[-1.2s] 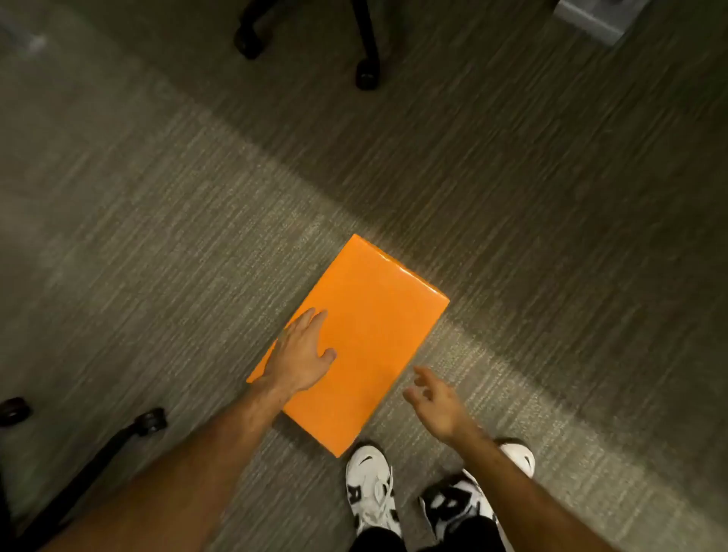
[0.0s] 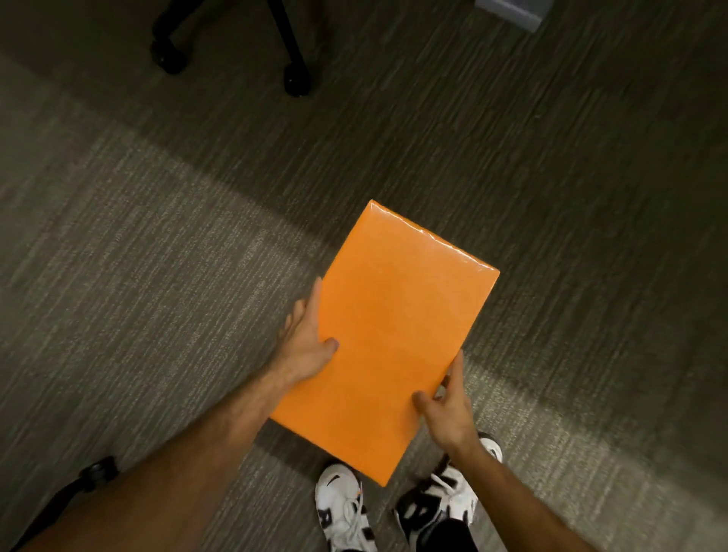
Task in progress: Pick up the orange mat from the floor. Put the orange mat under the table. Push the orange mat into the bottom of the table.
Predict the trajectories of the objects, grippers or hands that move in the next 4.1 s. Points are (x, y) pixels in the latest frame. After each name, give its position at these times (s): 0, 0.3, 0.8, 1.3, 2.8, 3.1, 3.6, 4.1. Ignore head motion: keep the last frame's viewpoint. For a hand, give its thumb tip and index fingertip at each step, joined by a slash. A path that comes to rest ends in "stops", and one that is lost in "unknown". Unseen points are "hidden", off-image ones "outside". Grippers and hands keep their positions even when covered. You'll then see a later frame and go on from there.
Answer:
orange box-shaped mat: (386, 339) (471, 292) (608, 145) (584, 138) (601, 114) (611, 94) (633, 49) (639, 34)
left hand: (335, 338)/(312, 275) (414, 298)/(381, 215) (542, 146)/(506, 53) (541, 137)/(527, 79) (564, 174)/(573, 125) (575, 150)/(582, 103) (599, 100)/(607, 53) (609, 78)/(616, 33)
right hand: (417, 389)/(461, 343) (520, 350)/(573, 291) (666, 204)/(699, 160) (618, 186)/(651, 155) (560, 178)/(587, 151) (572, 156)/(601, 127) (600, 103)/(627, 74) (609, 80)/(636, 52)

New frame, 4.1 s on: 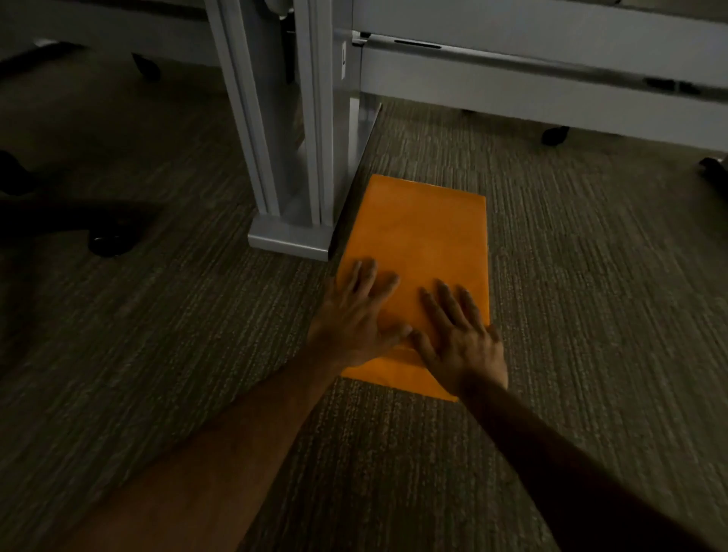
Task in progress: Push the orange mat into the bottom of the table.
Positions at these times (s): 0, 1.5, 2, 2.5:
orange box-shaped mat: (420, 271) (391, 248) (396, 249) (395, 251)
left hand: (411, 326)/(395, 270) (374, 293)/(346, 242) (371, 285)/(345, 241) (362, 300)/(370, 289)
right hand: (413, 330)/(429, 287) (397, 277)/(443, 257) (402, 319)/(416, 279) (411, 328)/(416, 283)

